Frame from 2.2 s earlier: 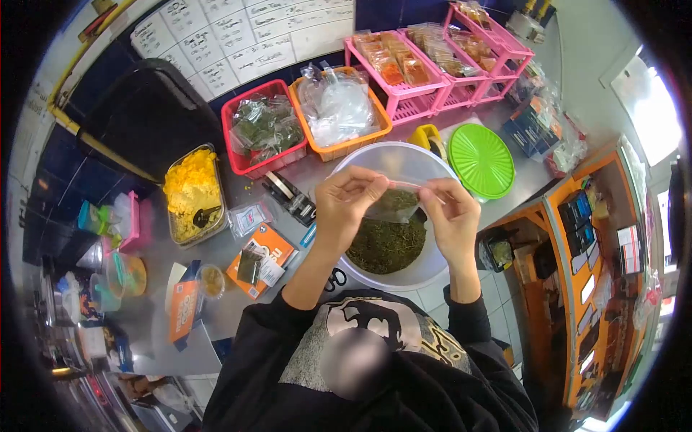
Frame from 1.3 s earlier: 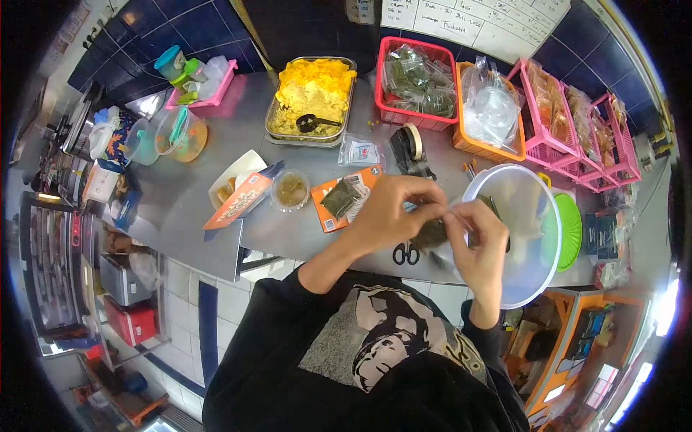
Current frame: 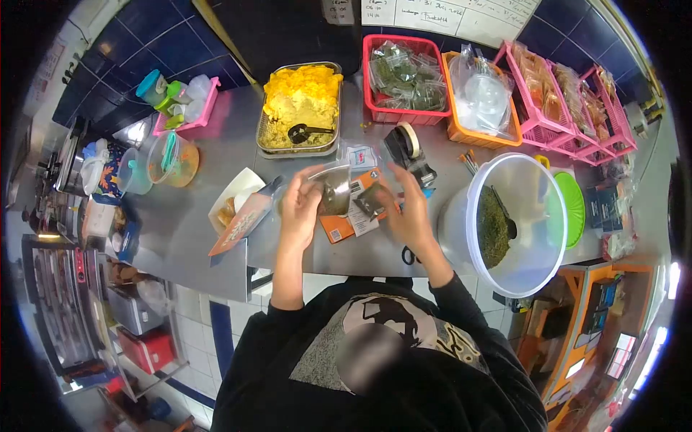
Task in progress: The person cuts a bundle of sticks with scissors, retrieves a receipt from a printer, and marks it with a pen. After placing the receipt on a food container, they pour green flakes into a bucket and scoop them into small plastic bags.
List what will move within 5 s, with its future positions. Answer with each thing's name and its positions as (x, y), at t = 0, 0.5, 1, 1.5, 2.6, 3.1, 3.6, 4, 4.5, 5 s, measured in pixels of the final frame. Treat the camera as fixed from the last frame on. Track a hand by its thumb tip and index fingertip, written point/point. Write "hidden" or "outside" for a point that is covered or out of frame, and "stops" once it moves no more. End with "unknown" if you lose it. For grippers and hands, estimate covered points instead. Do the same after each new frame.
small plastic bag of green flakes: (333, 192) (493, 213) (515, 281) (526, 260) (561, 201) (551, 207) (541, 212) (546, 209) (550, 217) (523, 231)
left hand: (328, 187)/(328, 166) (507, 218)/(517, 192) (530, 267)/(538, 263) (538, 249)/(542, 245) (573, 180)/(575, 180) (562, 186)/(566, 183) (544, 235)/(558, 193) (554, 223)/(558, 193) (556, 208)/(560, 195) (536, 203)/(539, 199)
right hand: (386, 185)/(396, 164) (535, 214)/(537, 213) (534, 276)/(531, 268) (537, 255)/(537, 243) (578, 211)/(584, 213) (572, 213)/(578, 213) (576, 208)/(578, 205) (576, 204)/(580, 196) (579, 219)/(591, 209) (547, 229)/(569, 218)

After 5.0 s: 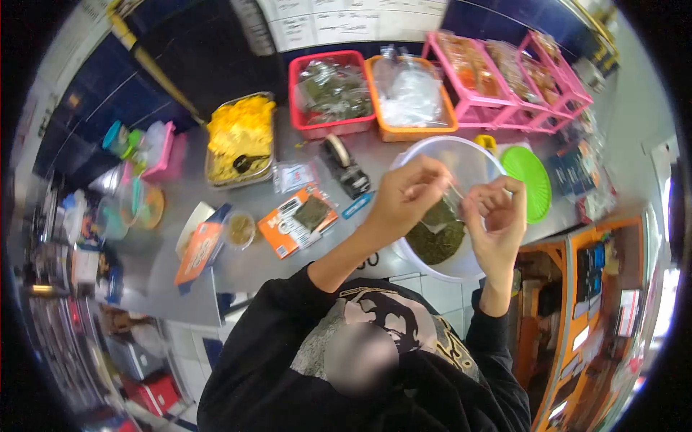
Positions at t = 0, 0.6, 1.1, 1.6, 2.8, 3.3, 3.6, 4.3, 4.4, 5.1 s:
small plastic bag of green flakes: (440, 210) (320, 215) (321, 205) (287, 230) (276, 222) stops
pack of empty plastic zip bags: (293, 175) (293, 175) (293, 175) (293, 175) (350, 207) (298, 155) stops
small clear plastic zip bag: hidden hidden hidden hidden hidden (364, 245) (400, 225) (443, 213) (448, 202) (500, 160)
left hand: (439, 176)/(443, 172) (316, 196)/(310, 181) (317, 210)/(301, 186) (275, 225)/(251, 211) (316, 198)/(328, 194) (288, 169)/(277, 162) (399, 252)/(392, 234) (457, 249)/(457, 238) (461, 240)/(461, 230) (489, 165)/(488, 149)
right hand: (465, 201)/(489, 183) (328, 197)/(333, 184) (321, 210)/(327, 188) (299, 182)/(307, 173) (340, 216)/(332, 190) (368, 231)/(367, 226) (403, 253)/(411, 247) (465, 244)/(471, 241) (468, 238)/(474, 232) (508, 176)/(517, 178)

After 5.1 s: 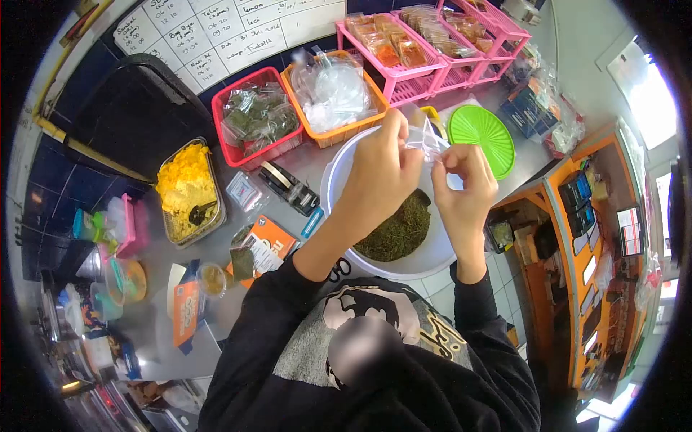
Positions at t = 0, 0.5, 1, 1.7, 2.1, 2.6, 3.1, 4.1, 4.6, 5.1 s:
small clear plastic zip bag: (425, 143) (418, 158) (307, 121) (263, 163) (251, 169) (266, 175) (376, 181) (383, 176) (371, 172) (381, 175)
black spoon: (426, 199) (426, 199) (408, 180) (376, 176) (368, 174) (389, 172) (450, 152) (418, 170) (430, 163) (445, 156)
left hand: (414, 152)/(407, 135) (414, 158)/(405, 127) (334, 129)/(324, 100) (258, 154)/(261, 139) (259, 164)/(248, 151) (277, 178)/(263, 173) (391, 194)/(378, 144) (400, 189)/(381, 135) (387, 181)/(363, 134) (395, 186)/(377, 133)
right hand: (442, 156)/(452, 155) (442, 176)/(437, 170) (392, 156)/(395, 153) (378, 178)/(382, 174) (369, 168)/(368, 173) (397, 148)/(392, 161) (489, 122)/(477, 130) (433, 152)/(426, 160) (385, 176)/(386, 186) (480, 126)/(468, 134)

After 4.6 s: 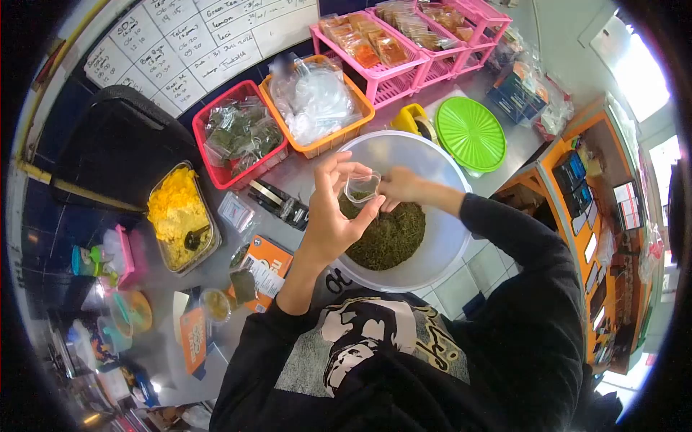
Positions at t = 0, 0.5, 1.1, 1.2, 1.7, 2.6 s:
small clear plastic zip bag: (361, 190) (372, 191) (369, 194) (368, 192) (340, 191) (380, 193)
black spoon: (422, 170) (437, 163) (438, 154) (416, 168) (369, 213) (413, 170)
left hand: (379, 197)/(349, 151) (387, 200)/(364, 148) (388, 194)/(365, 140) (383, 196)/(363, 144) (363, 192)/(323, 143) (393, 197)/(365, 137)
right hand: (376, 183)/(378, 193) (471, 126)/(459, 136) (471, 151)/(459, 146) (436, 153)/(429, 156) (365, 181)/(364, 189) (462, 161)/(446, 160)

